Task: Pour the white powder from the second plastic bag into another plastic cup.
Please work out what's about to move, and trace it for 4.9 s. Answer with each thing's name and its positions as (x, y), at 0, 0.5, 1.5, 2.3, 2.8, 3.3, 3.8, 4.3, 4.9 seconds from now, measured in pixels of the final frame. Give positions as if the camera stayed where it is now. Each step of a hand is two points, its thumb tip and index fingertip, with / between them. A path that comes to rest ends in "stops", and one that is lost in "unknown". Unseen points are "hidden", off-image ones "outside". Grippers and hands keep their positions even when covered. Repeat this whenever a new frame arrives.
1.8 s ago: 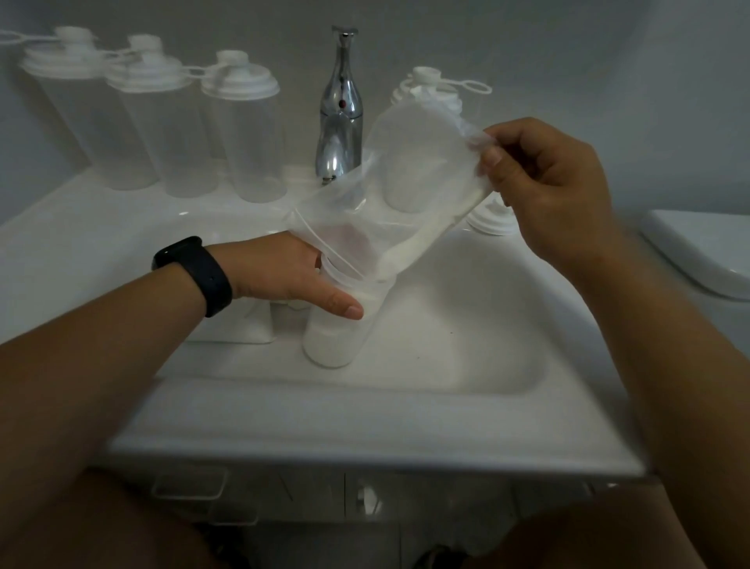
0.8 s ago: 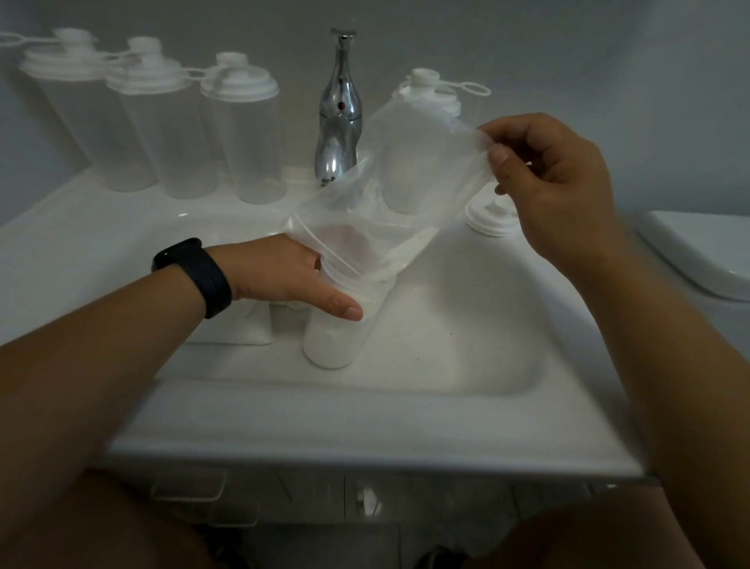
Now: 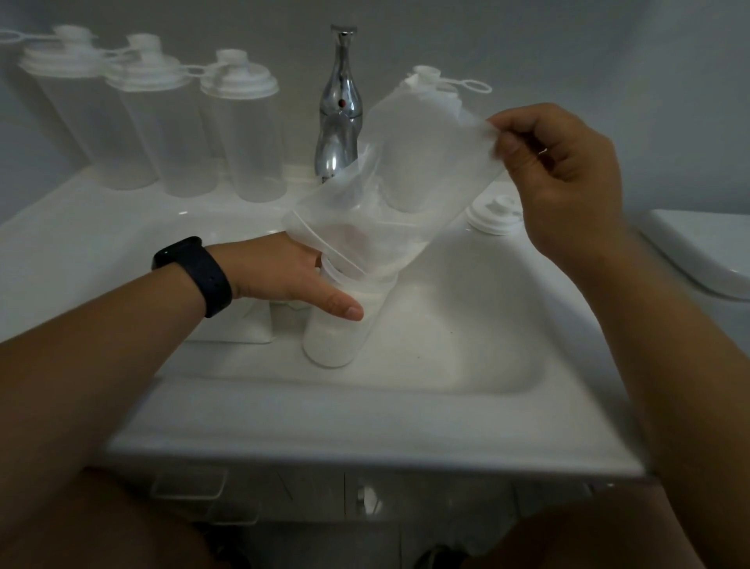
clear plastic zip bag: (398, 188) (401, 190) (406, 174) (402, 170) (398, 173) (399, 170) (403, 174) (408, 176) (406, 186)
translucent cup with white powder: (347, 317) (372, 316) stops
left hand: (362, 317)/(378, 266) (367, 318)/(381, 280) (361, 230)/(393, 231) (360, 234)/(393, 225) (360, 235)/(395, 226) (364, 236)/(383, 223) (359, 238)/(390, 227) (361, 240)/(386, 228) (368, 235)/(383, 225)
right hand: (507, 141)/(490, 128) (493, 138)/(488, 118) (450, 194)/(450, 200) (447, 188)/(445, 199) (447, 184)/(445, 198) (468, 154)/(464, 161) (496, 136)/(492, 153) (506, 131)/(498, 145) (511, 131)/(506, 145)

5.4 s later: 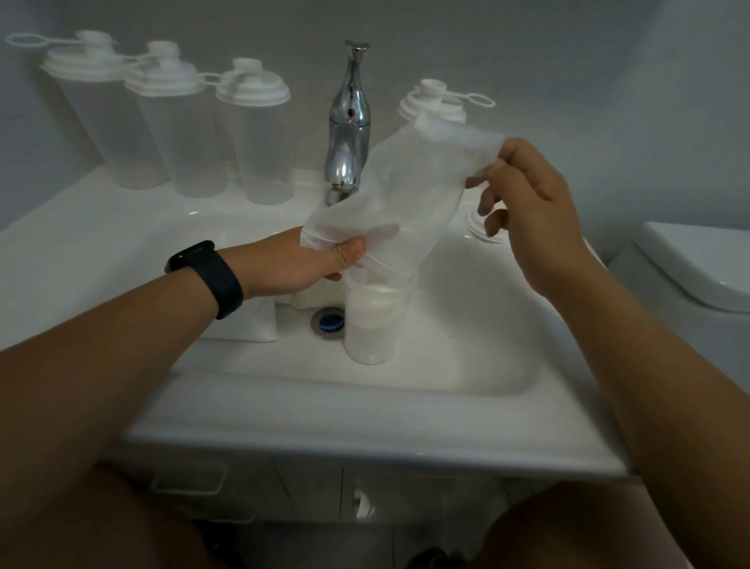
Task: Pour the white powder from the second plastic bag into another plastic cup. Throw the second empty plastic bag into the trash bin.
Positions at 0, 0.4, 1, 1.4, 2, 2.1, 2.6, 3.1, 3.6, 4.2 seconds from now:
clear plastic zip bag: (407, 197) (386, 252) (641, 214) hidden outside outside outside outside outside outside
left hand: (371, 245)/(383, 229) (356, 260)/(369, 238) (433, 252)/(403, 251) unknown
right hand: (487, 168)/(468, 169) (427, 252)/(403, 207) (561, 210)/(566, 200) unknown

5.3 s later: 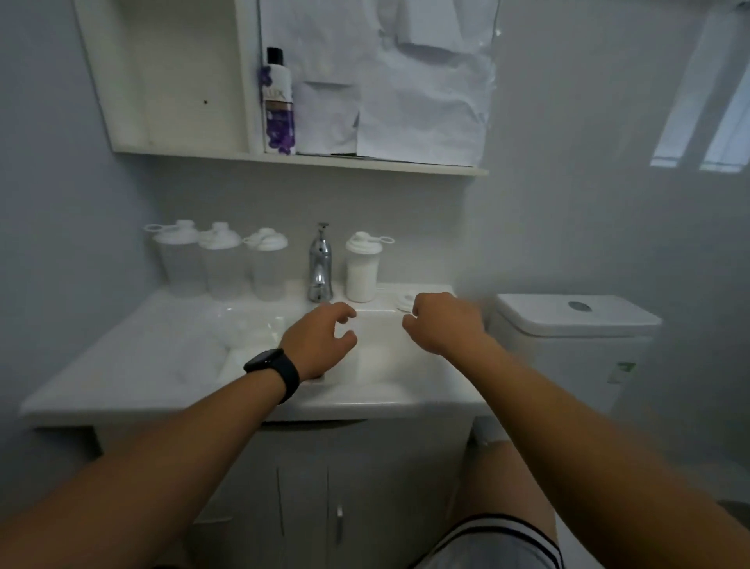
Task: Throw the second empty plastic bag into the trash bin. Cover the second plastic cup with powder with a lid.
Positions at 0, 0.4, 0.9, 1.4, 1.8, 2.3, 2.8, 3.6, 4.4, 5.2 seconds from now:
translucent cup with white powder: (342, 354) (342, 354) (348, 344) (369, 342) (356, 336) (355, 333) (355, 326) (357, 318) stops
white lid with loop: (408, 303) (408, 303) (408, 303) (400, 294) (393, 286) (371, 299) (369, 295) (380, 286) (374, 287) (382, 287)
left hand: (354, 331)/(354, 314) (350, 351)/(317, 320) (364, 342)/(347, 323) (378, 355)/(370, 328) (371, 337)/(366, 314) (370, 336)/(361, 316) (368, 339)/(357, 312) (354, 295)/(352, 303) (331, 301)/(337, 308) (340, 296)/(354, 311)
right hand: (413, 312)/(420, 313) (388, 331)/(393, 326) (398, 314)/(408, 293) (396, 295)/(412, 286) (378, 281)/(382, 280) (356, 298)/(359, 295) (353, 300)/(354, 288) (363, 287)/(367, 279) (356, 283)/(361, 283) (364, 283)/(364, 275)

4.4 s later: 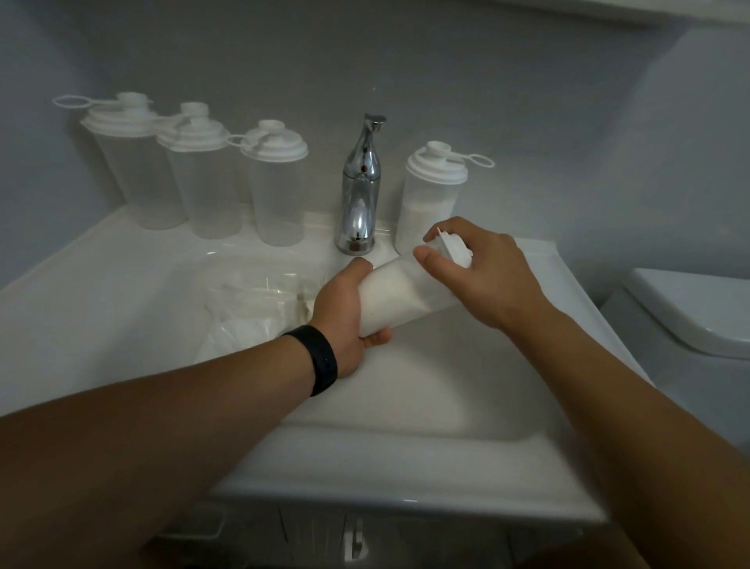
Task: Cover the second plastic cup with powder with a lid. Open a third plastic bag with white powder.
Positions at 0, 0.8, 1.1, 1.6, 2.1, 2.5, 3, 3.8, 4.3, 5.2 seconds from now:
translucent cup with white powder: (404, 290) (414, 288) (412, 292) (411, 301) (408, 293) (407, 272) (430, 265) (516, 233) (513, 222) (513, 222)
white lid with loop: (455, 252) (474, 255) (474, 281) (468, 294) (468, 275) (462, 238) (464, 211) (532, 186) (529, 176) (529, 176)
left hand: (373, 263)/(381, 276) (390, 259)/(408, 284) (382, 266)/(389, 279) (378, 268)/(383, 281) (382, 276)/(395, 286) (374, 263)/(395, 270) (393, 254)/(411, 272) (394, 291)/(407, 280) (361, 267)/(368, 261) (310, 212)/(249, 187)
right hand: (424, 244)/(427, 240) (441, 247)/(438, 227) (503, 208)/(432, 248) (458, 218)/(416, 266) (496, 197)/(439, 206) (520, 203)/(480, 210) (421, 247)/(466, 199) (484, 237)/(536, 210) (481, 257)/(529, 237) (361, 262)/(367, 255)

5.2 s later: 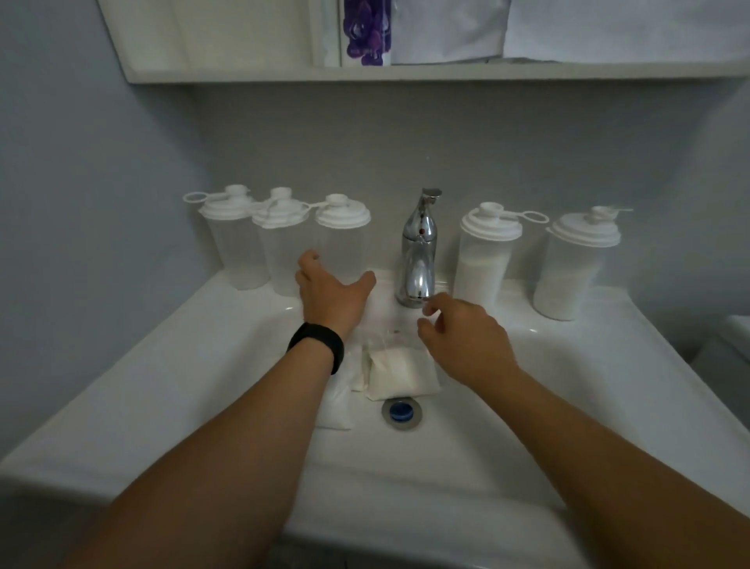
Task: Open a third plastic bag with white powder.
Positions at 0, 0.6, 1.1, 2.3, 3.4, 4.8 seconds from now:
empty translucent cup with white lid: (343, 244) (358, 268) (415, 357) (468, 346) stops
left hand: (372, 271)/(320, 252) (384, 284)/(351, 266) (423, 376)/(414, 345) (496, 376)/(468, 324) (483, 386)/(482, 347) (481, 390)/(482, 349)
right hand: (421, 315)/(426, 309) (446, 324)/(444, 319) (468, 296)/(459, 303) (464, 300)/(473, 301) (470, 306)/(472, 288) (470, 307)/(476, 310)

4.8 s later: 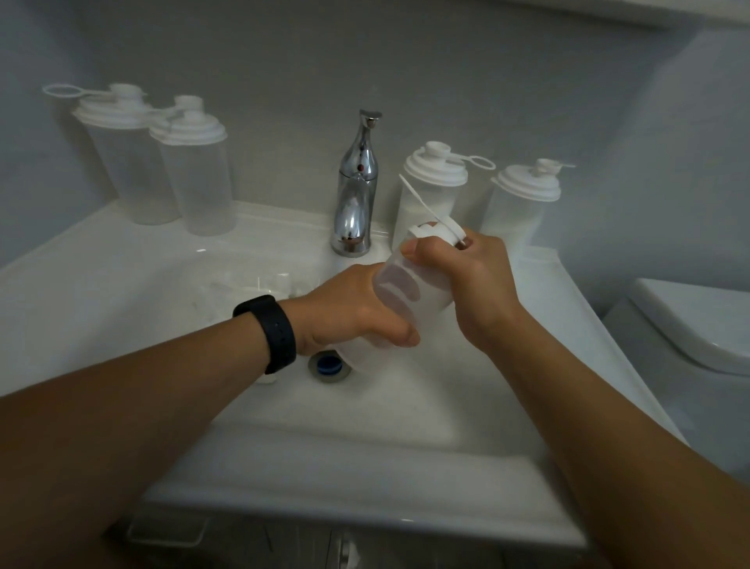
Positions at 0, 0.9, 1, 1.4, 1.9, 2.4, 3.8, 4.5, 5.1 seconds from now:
empty translucent cup with white lid: (401, 297) (410, 299) (412, 299) (400, 302) (409, 295) (411, 293) (417, 293) (416, 299) (413, 302)
left hand: (411, 341)/(416, 300) (429, 331)/(400, 275) (428, 328)/(405, 276) (418, 342)/(420, 306) (432, 332)/(421, 297) (411, 347)/(413, 305) (423, 346)/(423, 305) (433, 347)/(414, 279) (400, 324)/(462, 351)
right hand: (405, 251)/(413, 257) (405, 245)/(413, 255) (412, 243)/(418, 253) (406, 253)/(407, 250) (415, 242)/(418, 248) (419, 241)/(421, 251) (428, 243)/(421, 241) (412, 247)/(424, 257) (458, 232)/(412, 224)

